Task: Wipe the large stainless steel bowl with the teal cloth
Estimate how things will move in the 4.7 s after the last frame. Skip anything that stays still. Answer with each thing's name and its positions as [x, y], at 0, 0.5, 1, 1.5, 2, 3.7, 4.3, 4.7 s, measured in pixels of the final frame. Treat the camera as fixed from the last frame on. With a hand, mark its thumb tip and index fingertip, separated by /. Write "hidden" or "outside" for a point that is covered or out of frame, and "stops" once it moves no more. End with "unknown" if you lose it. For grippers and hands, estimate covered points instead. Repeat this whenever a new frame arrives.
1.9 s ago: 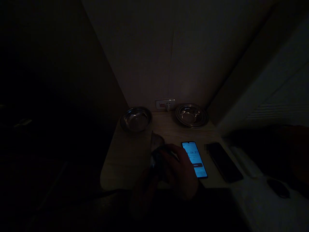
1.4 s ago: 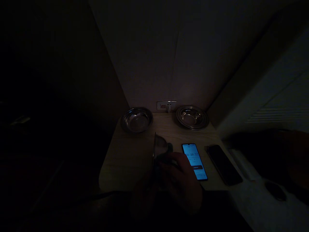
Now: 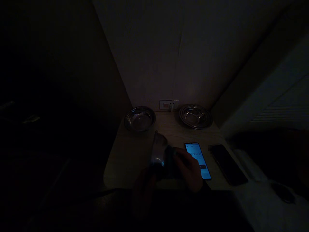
stainless steel bowl: [159, 153] [157, 153] [157, 152] [156, 151] [151, 152] [157, 156] [160, 152] [159, 157]
teal cloth: [169, 159] [167, 153] [163, 143] [164, 140] [163, 149] [166, 145] [169, 143] [164, 141]
left hand: [152, 177]/[150, 169] [153, 176]/[151, 166] [155, 177]/[154, 169] [153, 176]/[155, 169] [146, 172]/[147, 164] [153, 173]/[151, 163] [156, 174]/[156, 163] [156, 173]/[155, 162]
right hand: [174, 156]/[172, 151] [167, 173]/[161, 165] [160, 158]/[152, 151] [158, 161]/[151, 154] [161, 173]/[154, 165] [169, 158]/[162, 149] [168, 164]/[159, 156] [167, 152]/[158, 145]

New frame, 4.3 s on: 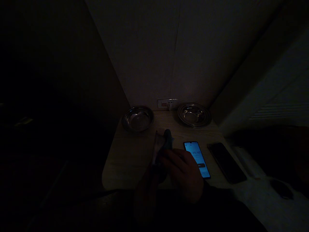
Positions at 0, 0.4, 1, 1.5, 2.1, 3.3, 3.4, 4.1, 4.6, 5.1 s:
stainless steel bowl: [158, 152] [157, 157] [156, 150] [156, 153] [157, 155] [154, 153] [154, 154] [153, 150] [152, 148] hidden
teal cloth: [166, 143] [162, 141] [163, 141] [165, 140] [167, 152] [162, 149] [162, 151] [158, 160] [157, 157] [155, 160]
right hand: [166, 164]/[157, 157] [164, 152]/[156, 146] [159, 168]/[150, 161] [169, 156]/[157, 148] [171, 154]/[165, 146] [164, 151]/[161, 149] [164, 153]/[160, 151] [158, 160]/[154, 159] [154, 156]/[150, 155] [153, 161]/[149, 159]

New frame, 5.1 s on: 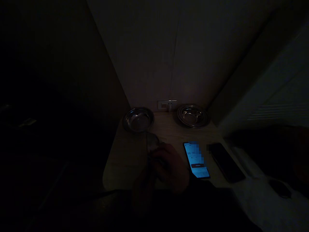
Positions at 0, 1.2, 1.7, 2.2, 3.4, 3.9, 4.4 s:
teal cloth: [156, 159] [163, 158] [155, 153] [157, 154] [166, 151] [165, 149] [165, 149]
right hand: [154, 160]/[150, 158] [161, 178]/[155, 170] [158, 151]/[152, 148] [160, 152]/[152, 148] [165, 178]/[157, 169] [164, 167]/[156, 161] [165, 164]/[157, 159]

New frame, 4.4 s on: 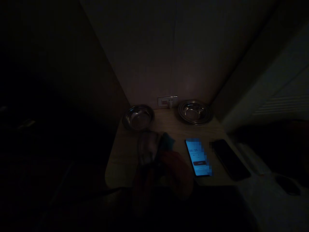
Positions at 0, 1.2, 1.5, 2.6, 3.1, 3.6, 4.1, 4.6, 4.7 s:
stainless steel bowl: [149, 151] [158, 151] [155, 152] [155, 152] [157, 150] [157, 148] [158, 148] [158, 148] [158, 153]
teal cloth: [165, 147] [171, 148] [171, 151] [169, 157] [169, 151] [166, 144] [168, 143] [166, 142] [163, 143]
left hand: [150, 166]/[148, 161] [159, 169]/[158, 162] [157, 166]/[153, 160] [155, 165]/[155, 161] [156, 169]/[157, 164] [157, 169]/[159, 164] stops
right hand: [165, 163]/[157, 158] [173, 172]/[162, 166] [177, 146]/[172, 140] [171, 163]/[166, 155] [166, 166]/[158, 158] [164, 167]/[155, 159] [163, 169]/[155, 162] [164, 168]/[155, 159] [164, 157]/[155, 150]

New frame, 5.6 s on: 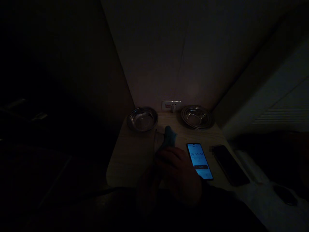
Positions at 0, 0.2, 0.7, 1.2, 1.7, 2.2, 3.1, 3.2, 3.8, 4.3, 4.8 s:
stainless steel bowl: [159, 147] [159, 148] [160, 151] [155, 156] [150, 155] [149, 154] [157, 151] [157, 150] [159, 149] [162, 151] [163, 150]
teal cloth: [168, 139] [170, 139] [166, 139] [158, 139] [169, 156] [165, 156] [172, 148] [172, 147] [171, 143] [170, 142] [171, 140]
left hand: [159, 171]/[159, 166] [157, 170]/[158, 167] [160, 171]/[160, 168] [154, 169]/[153, 165] [147, 167]/[144, 162] [144, 160]/[143, 157] [154, 159]/[154, 158] [154, 159]/[154, 158] [155, 159]/[154, 157] [159, 159]/[159, 156] [161, 160]/[160, 156]
right hand: [160, 164]/[153, 157] [160, 165]/[152, 157] [162, 155]/[153, 148] [160, 144]/[153, 140] [178, 145]/[175, 141] [174, 154]/[170, 149] [166, 167]/[162, 160] [167, 163]/[162, 156] [168, 158]/[160, 152] [172, 153]/[164, 147] [175, 152]/[166, 146]

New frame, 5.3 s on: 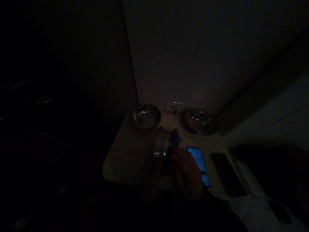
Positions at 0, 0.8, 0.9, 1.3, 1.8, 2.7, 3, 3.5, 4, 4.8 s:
stainless steel bowl: [163, 148] [163, 147] [164, 150] [167, 149] [167, 149] [167, 145] [166, 149] [167, 147] [168, 153] [166, 154]
teal cloth: [174, 142] [173, 141] [173, 143] [175, 142] [175, 140] [175, 139] [173, 138] [175, 139] [173, 137] [174, 133]
left hand: [161, 158]/[161, 156] [161, 160]/[162, 159] [161, 160]/[162, 159] [164, 161]/[164, 159] [165, 163]/[166, 161] [167, 164]/[168, 159] [163, 164]/[165, 162] [166, 162]/[163, 158] [166, 167]/[164, 161] [164, 166]/[164, 162]
right hand: [175, 159]/[167, 152] [176, 159]/[169, 151] [175, 158]/[168, 150] [177, 160]/[169, 152] [174, 156]/[167, 148] [175, 168]/[166, 159] [173, 155]/[166, 149] [175, 164]/[167, 155] [175, 153]/[167, 146] [172, 149]/[164, 144]

